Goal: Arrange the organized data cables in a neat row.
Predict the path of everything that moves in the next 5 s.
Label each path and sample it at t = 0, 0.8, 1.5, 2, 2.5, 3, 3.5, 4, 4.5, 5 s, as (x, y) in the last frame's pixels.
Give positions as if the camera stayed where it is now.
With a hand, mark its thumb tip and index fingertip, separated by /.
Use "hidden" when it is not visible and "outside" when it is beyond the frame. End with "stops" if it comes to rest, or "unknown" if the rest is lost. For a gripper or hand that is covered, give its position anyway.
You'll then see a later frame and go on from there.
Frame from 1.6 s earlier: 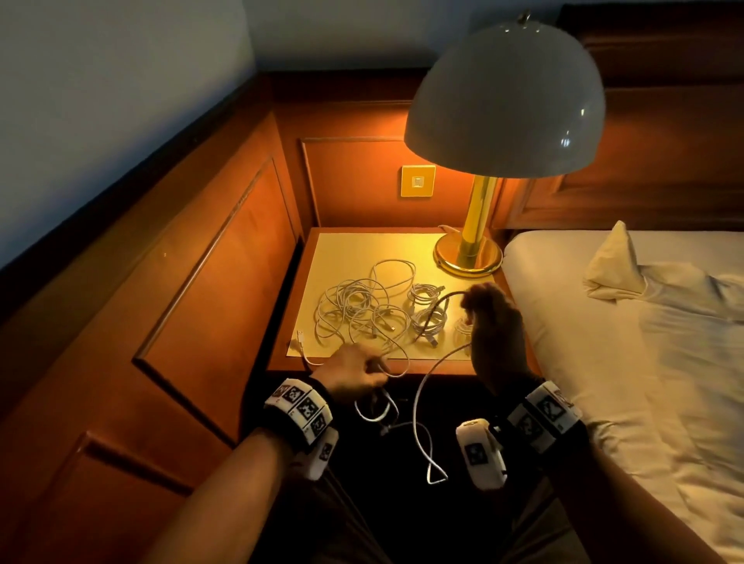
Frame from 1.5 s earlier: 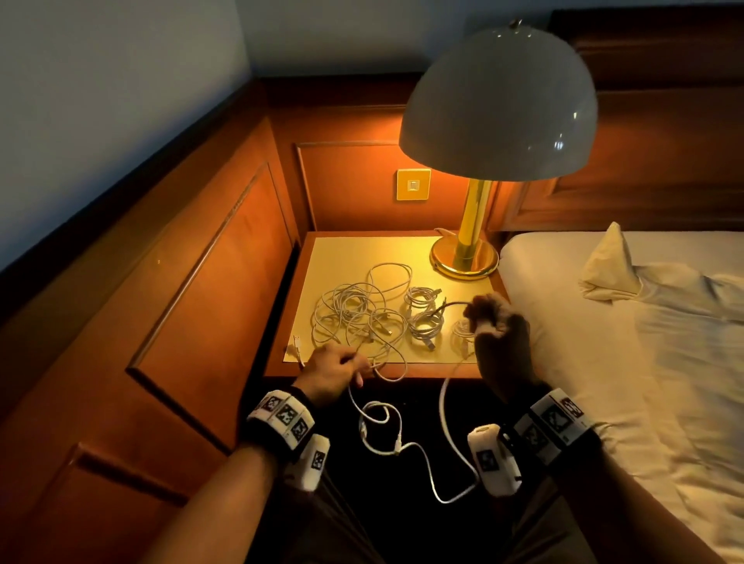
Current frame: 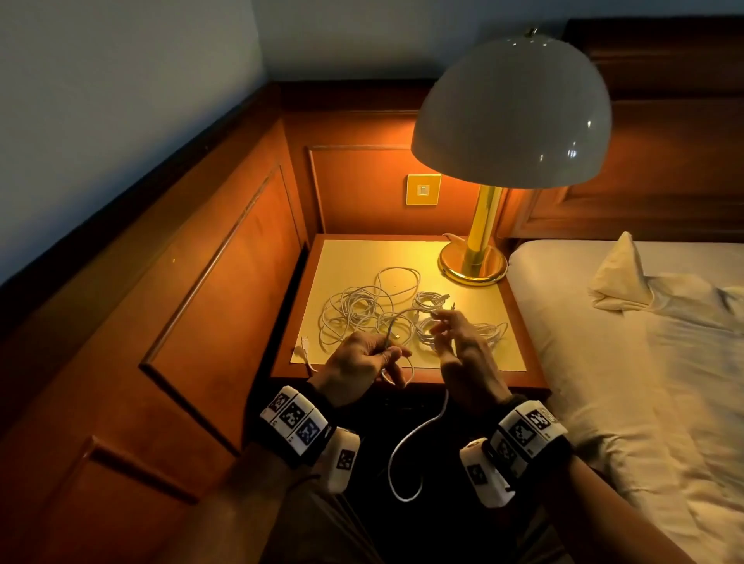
white data cable: (416, 428) (431, 380) (398, 344) (409, 343) (402, 343) (412, 361) (415, 352) (414, 363) (417, 363) (400, 327)
left hand: (398, 353)/(409, 356) (422, 343)/(450, 339) (411, 305)/(430, 316) (408, 302)/(444, 361) (410, 306)/(436, 319) (422, 332)/(438, 396) (419, 309)/(451, 323) (431, 332)/(428, 380) (428, 317)/(457, 351) (420, 328)/(423, 348)
right hand: (441, 335)/(430, 322) (431, 344)/(417, 342) (403, 375)/(397, 356) (423, 326)/(427, 308) (404, 385)/(394, 385) (428, 353)/(432, 340) (404, 381)/(402, 391) (423, 367)/(425, 356) (425, 341)/(407, 340) (408, 380)/(402, 380)

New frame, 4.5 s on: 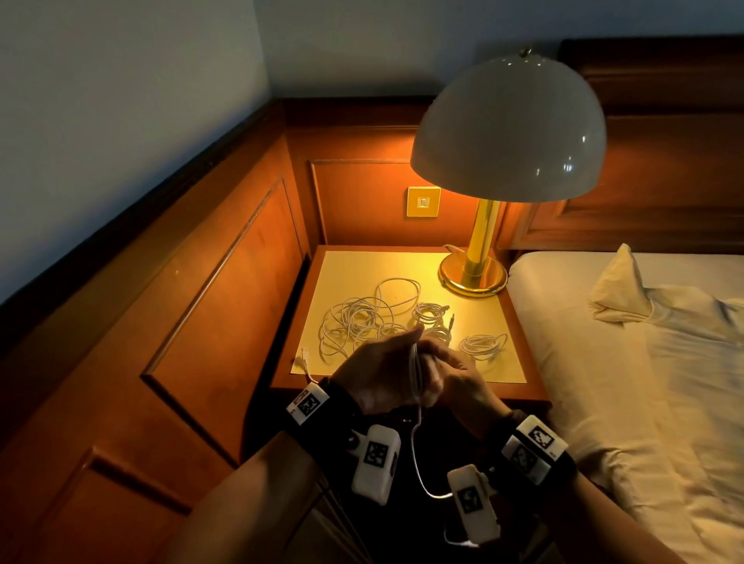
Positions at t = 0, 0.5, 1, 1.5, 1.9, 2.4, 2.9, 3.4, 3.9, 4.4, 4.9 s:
white data cable: (415, 374) (398, 339) (410, 362) (389, 328) (411, 360) (407, 336) (402, 360) (425, 351) (416, 348) (410, 337) (416, 351)
left hand: (426, 329)/(453, 362) (418, 340)/(421, 359) (429, 332)/(447, 373) (412, 334)/(413, 357) (426, 331)/(435, 381) (412, 300)/(438, 325) (419, 318)/(432, 377) (418, 308)/(432, 333) (410, 309)/(416, 338) (403, 299)/(409, 311) (420, 304)/(430, 330)
right hand: (423, 352)/(405, 351) (406, 391)/(400, 391) (432, 334)/(422, 333) (407, 380)/(408, 385) (433, 333)/(432, 332) (400, 387)/(395, 378) (413, 364)/(407, 359) (431, 323)/(436, 321) (433, 324)/(428, 319) (437, 327)/(431, 292) (425, 328)/(420, 319)

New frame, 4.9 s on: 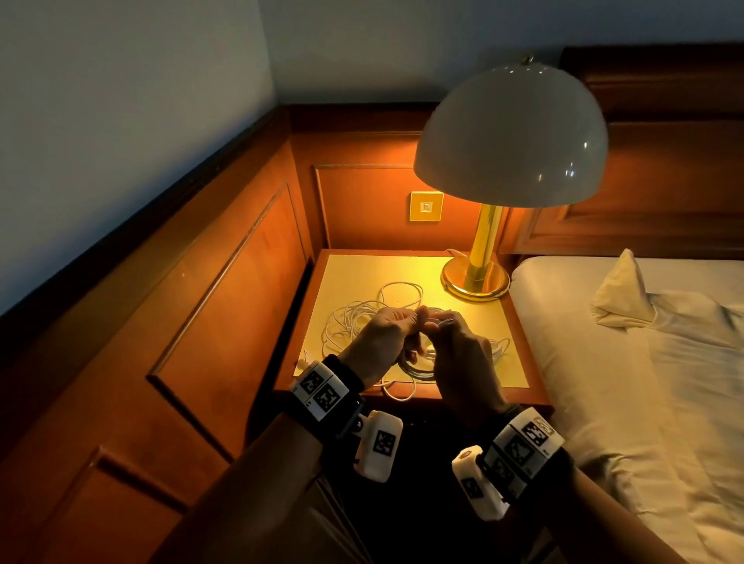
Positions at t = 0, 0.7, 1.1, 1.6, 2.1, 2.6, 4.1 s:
white data cable: (418, 355) (443, 338) (435, 341) (430, 344) (432, 341) (438, 339) (450, 335)
left hand: (422, 308)/(433, 333) (399, 348)/(407, 354) (407, 337)/(409, 341) (422, 318)/(416, 323) (427, 337)/(410, 309) (420, 330)/(417, 310) (426, 349)/(441, 353)
right hand: (427, 332)/(422, 322) (453, 311)/(444, 318) (447, 320)/(446, 316) (444, 318)/(442, 322) (443, 316)/(440, 321) (454, 312)/(451, 319) (469, 302)/(452, 315)

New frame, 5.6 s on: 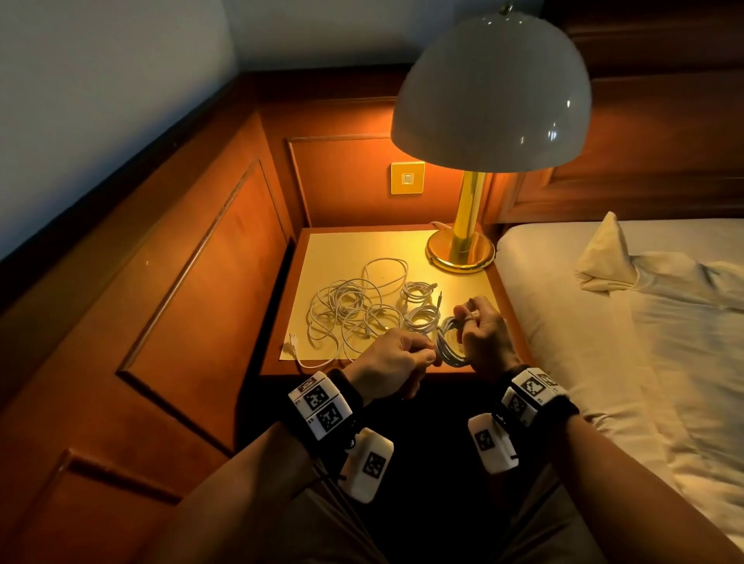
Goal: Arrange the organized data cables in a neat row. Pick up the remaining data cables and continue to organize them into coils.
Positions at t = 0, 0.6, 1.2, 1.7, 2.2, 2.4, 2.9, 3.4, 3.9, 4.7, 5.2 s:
white data cable: (455, 341) (445, 346) (475, 287) (464, 302) (461, 299) (458, 300) (455, 297) (456, 293) (468, 297) (460, 296) (460, 290)
left hand: (431, 354)/(437, 369) (413, 355)/(421, 353) (398, 340)/(387, 311) (395, 344)/(385, 312) (395, 343)/(385, 313) (395, 343)/(385, 313) (394, 344)/(385, 313) (394, 344)/(386, 314) (394, 344)/(385, 314) (393, 345)/(387, 314) (387, 324)/(384, 325)
right hand: (466, 312)/(458, 315) (458, 323)/(458, 318) (492, 270)/(498, 266) (479, 291)/(481, 282) (468, 285)/(471, 294) (459, 296)/(466, 280) (443, 298)/(463, 279) (451, 295)/(464, 279) (453, 315)/(452, 297) (456, 297)/(457, 299) (461, 283)/(456, 276)

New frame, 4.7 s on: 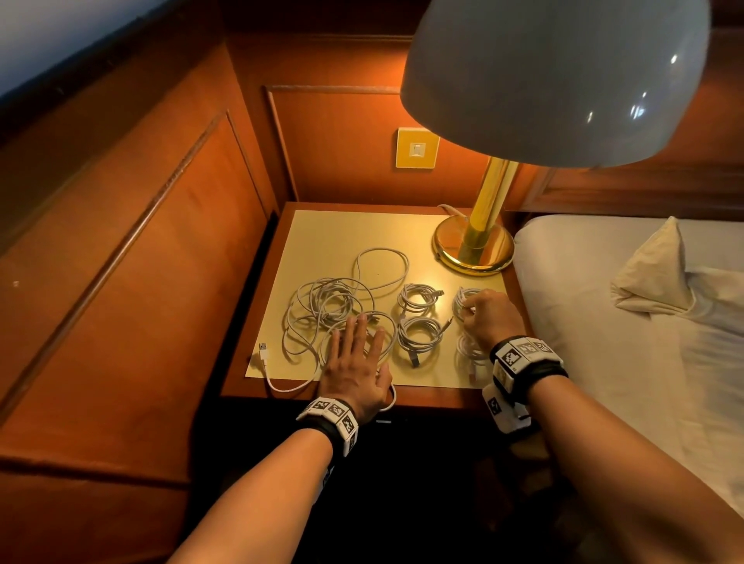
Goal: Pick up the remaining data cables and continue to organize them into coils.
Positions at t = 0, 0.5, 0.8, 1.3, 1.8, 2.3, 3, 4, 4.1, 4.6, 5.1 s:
white data cable: (470, 303) (471, 299) (483, 293) stops
white data cable: (382, 330) (378, 340) (362, 317) (331, 266) (327, 332) (356, 426) (363, 475) (394, 445) (380, 419) (384, 393) (386, 403)
left hand: (385, 366)/(380, 325) (379, 343)/(375, 342) (353, 298)/(356, 297) (274, 189)/(288, 206) (334, 309)/(338, 302) (321, 382)/(316, 414) (362, 372)/(385, 378) (404, 379)/(433, 450) (392, 353)/(436, 409) (402, 377)/(410, 398) (374, 369)/(405, 385)
right hand: (466, 311)/(466, 312) (476, 299)/(469, 288) (417, 294)/(413, 277) (347, 302)/(345, 312) (354, 296)/(346, 305) (394, 398)/(394, 402) (412, 374)/(415, 366) (414, 385)/(395, 384) (395, 418)/(376, 414) (397, 449)/(388, 436) (420, 372)/(411, 365)

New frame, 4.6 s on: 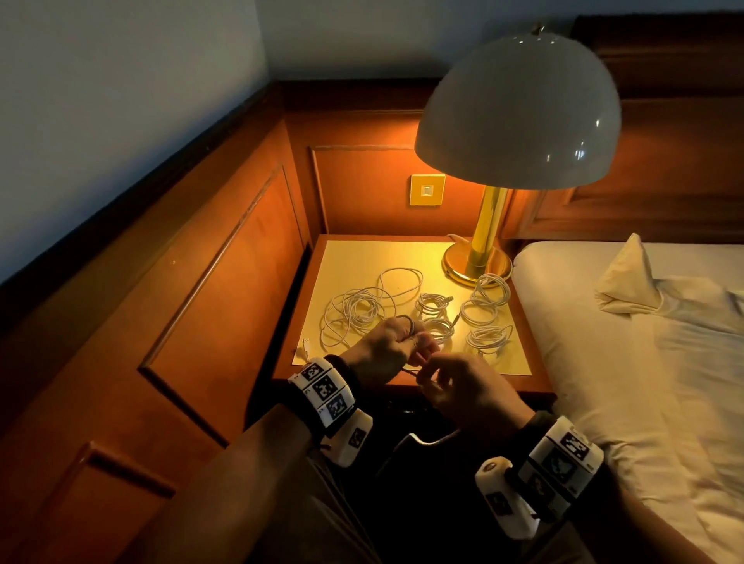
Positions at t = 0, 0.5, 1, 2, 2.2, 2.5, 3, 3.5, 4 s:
white data cable: (410, 349) (413, 350) (384, 352) (420, 362) (413, 341) (397, 337) (420, 361) (399, 343) (422, 371)
left hand: (423, 335)/(430, 352) (404, 324)/(426, 338) (381, 290)/(417, 302) (438, 315)/(464, 335) (421, 296)/(454, 310) (415, 326)/(418, 348) (438, 324)/(463, 349) (421, 339)/(421, 367) (432, 326)/(472, 334)
right hand: (422, 385)/(414, 377) (437, 321)/(430, 316) (410, 376)/(399, 368) (424, 356)/(422, 353) (412, 376)/(408, 389) (414, 369)/(413, 364) (430, 340)/(421, 346) (426, 364)/(429, 362) (425, 356)/(424, 352)

